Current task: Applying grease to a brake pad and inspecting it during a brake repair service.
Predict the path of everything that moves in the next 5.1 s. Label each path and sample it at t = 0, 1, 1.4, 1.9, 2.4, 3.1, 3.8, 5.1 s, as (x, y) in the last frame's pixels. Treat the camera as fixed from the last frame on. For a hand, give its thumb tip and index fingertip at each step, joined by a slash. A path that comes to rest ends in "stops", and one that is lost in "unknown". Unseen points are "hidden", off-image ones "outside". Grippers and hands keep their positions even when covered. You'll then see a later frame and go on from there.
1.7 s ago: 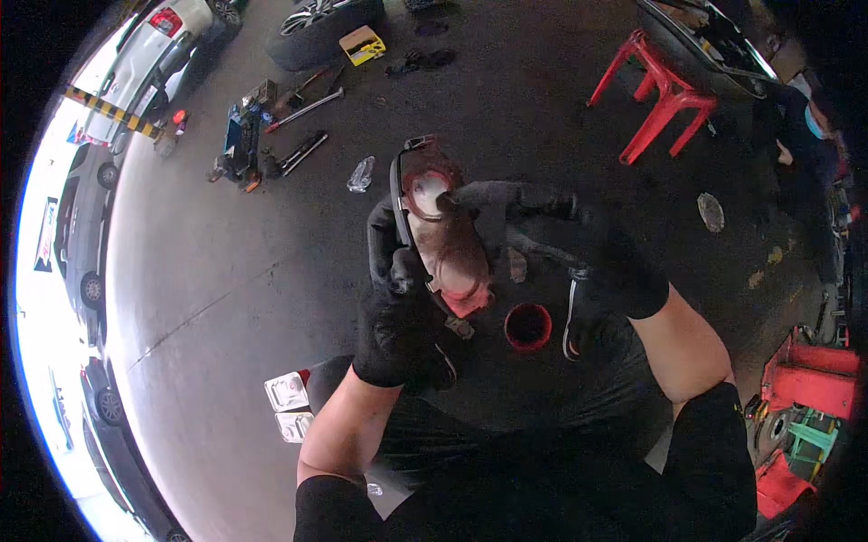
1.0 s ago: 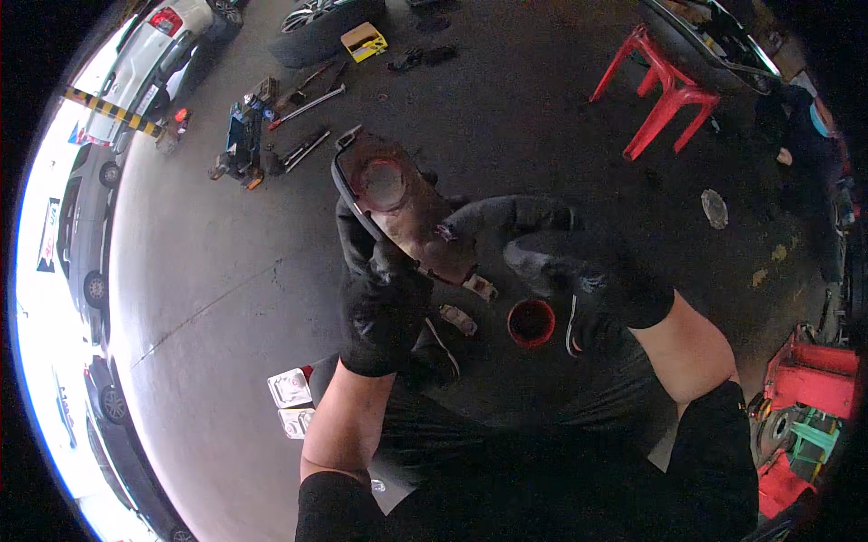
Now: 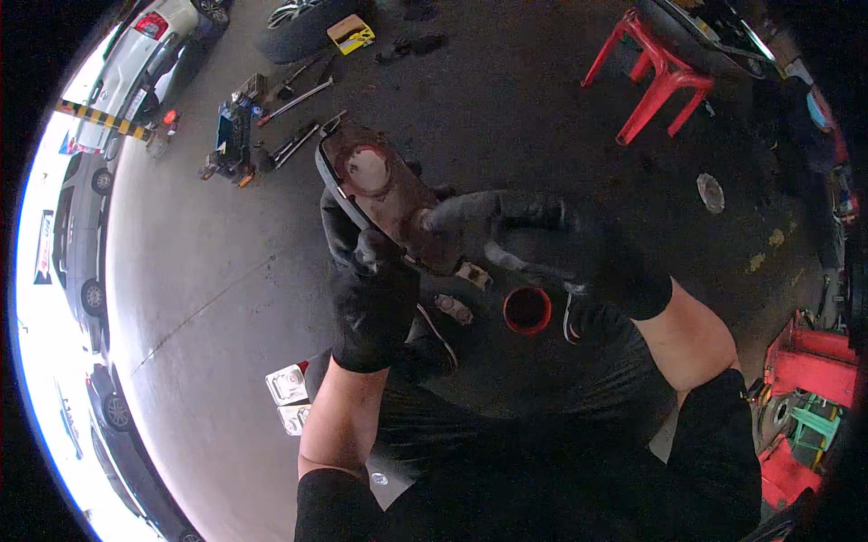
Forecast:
brake pad with two greased rings: (389, 194) (417, 218) (443, 223) (408, 202) (410, 204) (358, 191) (423, 219) (448, 234)
left hand: (382, 227)/(363, 179) (340, 220)/(431, 190) (348, 219)/(441, 178) (358, 217)/(393, 180) (361, 223)/(400, 184) (382, 224)/(338, 188) (425, 274)/(405, 183) (465, 288)/(423, 203)
right hand: (494, 255)/(445, 226) (505, 232)/(465, 212) (493, 240)/(455, 220) (498, 249)/(460, 233) (492, 240)/(454, 222) (483, 240)/(442, 212) (549, 201)/(499, 190) (537, 237)/(497, 209)

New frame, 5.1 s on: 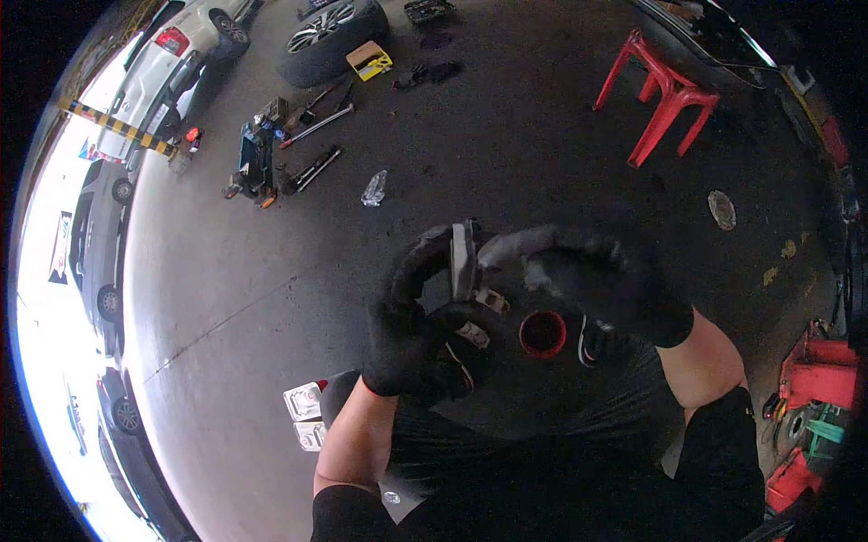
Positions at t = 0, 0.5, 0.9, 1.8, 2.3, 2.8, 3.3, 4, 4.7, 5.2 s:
brake pad with two greased rings: (462, 260) (443, 333) (449, 327) (439, 248) (437, 245) (440, 246) (379, 231) (373, 229) (403, 249) (401, 255)
left hand: (478, 310)/(440, 232) (393, 354)/(437, 271) (377, 346)/(446, 272) (456, 286)/(412, 245) (456, 287)/(419, 246) (455, 279)/(415, 240) (351, 251)/(380, 219) (354, 252)/(380, 223) (406, 282)/(396, 245) (401, 290)/(389, 256)
right hand: (541, 262)/(505, 238) (527, 259)/(493, 245) (529, 259)/(506, 240) (542, 252)/(496, 216) (530, 256)/(490, 212) (537, 238)/(494, 207) (516, 248)/(482, 215) (490, 292)/(454, 221) (496, 261)/(492, 143) (494, 272)/(490, 155)

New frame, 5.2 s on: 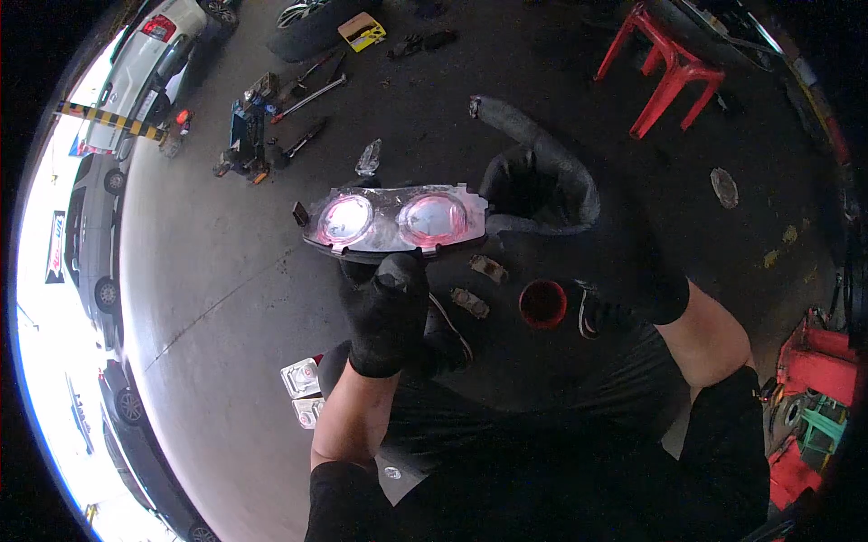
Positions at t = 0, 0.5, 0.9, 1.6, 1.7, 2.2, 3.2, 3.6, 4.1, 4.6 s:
brake pad with two greased rings: (393, 220) (396, 197) (395, 199) (395, 203) (390, 204) (374, 204) (387, 199) (378, 201) (388, 205) (381, 191)
left hand: (393, 257)/(381, 222) (384, 219)/(390, 179) (388, 224)/(386, 183) (402, 234)/(390, 189) (400, 240)/(385, 189) (379, 230)/(377, 183) (334, 214)/(396, 184) (322, 217)/(392, 187) (342, 209)/(412, 198) (358, 219)/(384, 191)
right hand: (495, 235)/(489, 110) (506, 221)/(472, 168) (509, 212)/(468, 176) (494, 220)/(463, 179) (492, 220)/(463, 178) (505, 230)/(469, 191) (480, 242)/(452, 175) (488, 235)/(463, 176) (500, 254)/(465, 187) (510, 223)/(481, 186)

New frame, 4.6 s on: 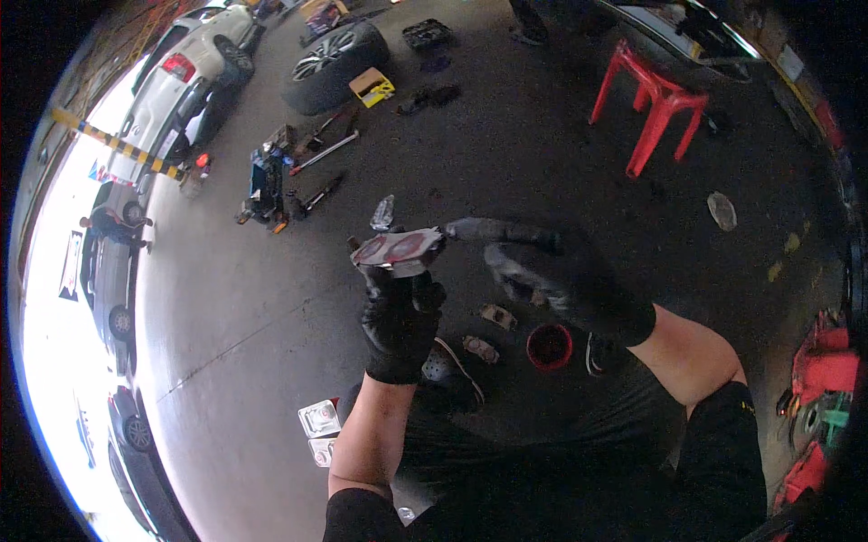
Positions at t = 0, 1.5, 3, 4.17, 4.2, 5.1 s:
brake pad with two greased rings: (399, 251) (407, 292) (469, 305) (515, 284) stops
gray-brown brake pad: (538, 295) (538, 295) (538, 295) (558, 273) (564, 275) (355, 335)
left hand: (380, 274)/(402, 250) (409, 312)/(371, 257) (479, 291)/(483, 290) (561, 287)/(546, 288) (558, 290)/(544, 289) (356, 280)/(369, 274)
right hand: (500, 277)/(476, 248) (512, 254)/(490, 246) (654, 160)/(683, 187) (622, 166)/(606, 170) (620, 166)/(605, 168) (530, 352)/(526, 341)

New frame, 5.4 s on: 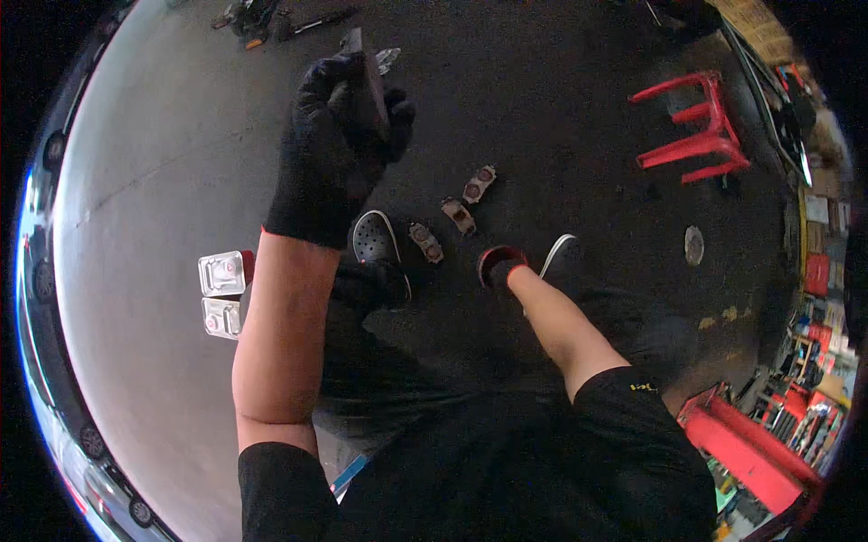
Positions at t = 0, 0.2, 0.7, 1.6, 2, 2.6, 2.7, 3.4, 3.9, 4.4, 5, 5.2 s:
gray-brown brake pad: (365, 84) (361, 78) (451, 36) (764, 137) (784, 151) (790, 158) (791, 163) (767, 149) (791, 170) (720, 134) (635, 65) (649, 59)
left hand: (332, 69)/(356, 65) (355, 71)/(373, 71) (424, 87)/(415, 61) (558, 178)/(535, 109) (572, 190)/(553, 115) (560, 183)/(552, 117) (561, 187)/(555, 120) (550, 187)/(544, 123) (549, 191)/(556, 126) (540, 172)/(531, 113) (455, 55)/(499, 79) (466, 62)/(515, 83)
right hand: (489, 279)/(488, 270) (498, 285)/(495, 277) (493, 287)/(491, 284) (685, 169)/(650, 123) (652, 181)/(634, 140) (649, 185)/(632, 146) (653, 185)/(634, 146) (650, 161)/(630, 130) (644, 173)/(630, 149) (653, 161)/(636, 131) (602, 187)/(598, 125) (592, 176)/(585, 121)

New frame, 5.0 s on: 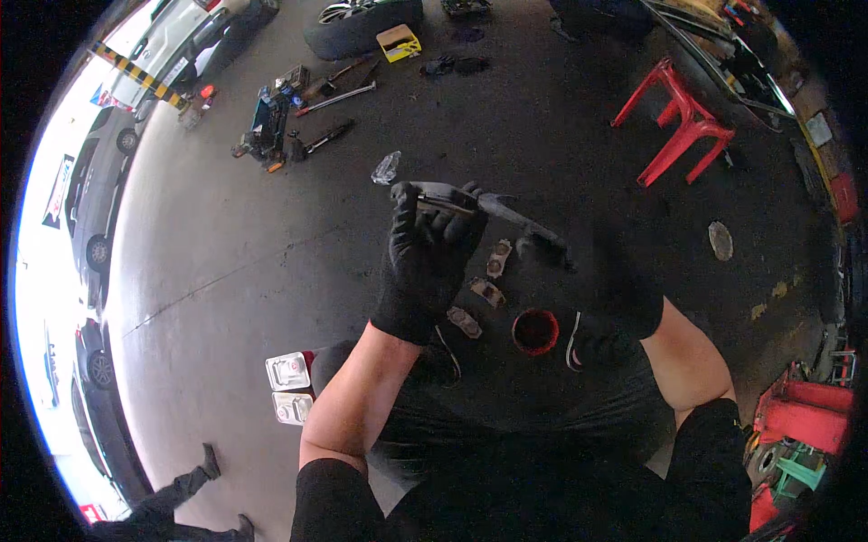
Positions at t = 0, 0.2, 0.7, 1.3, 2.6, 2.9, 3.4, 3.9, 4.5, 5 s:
left hand: (400, 188)/(446, 186) (410, 189)/(456, 187) (413, 191)/(456, 188) (410, 193)/(450, 194) (401, 193)/(432, 194) (398, 191)/(429, 189) (395, 191)/(428, 190) (395, 192)/(425, 192) (394, 186)/(427, 182) (396, 197)/(424, 198)
right hand: (530, 252)/(509, 205) (523, 245)/(501, 206) (517, 250)/(501, 209) (512, 261)/(491, 202) (510, 244)/(485, 208) (500, 252)/(482, 208) (498, 256)/(472, 199) (494, 260)/(470, 203) (500, 248)/(472, 198) (491, 263)/(475, 199)

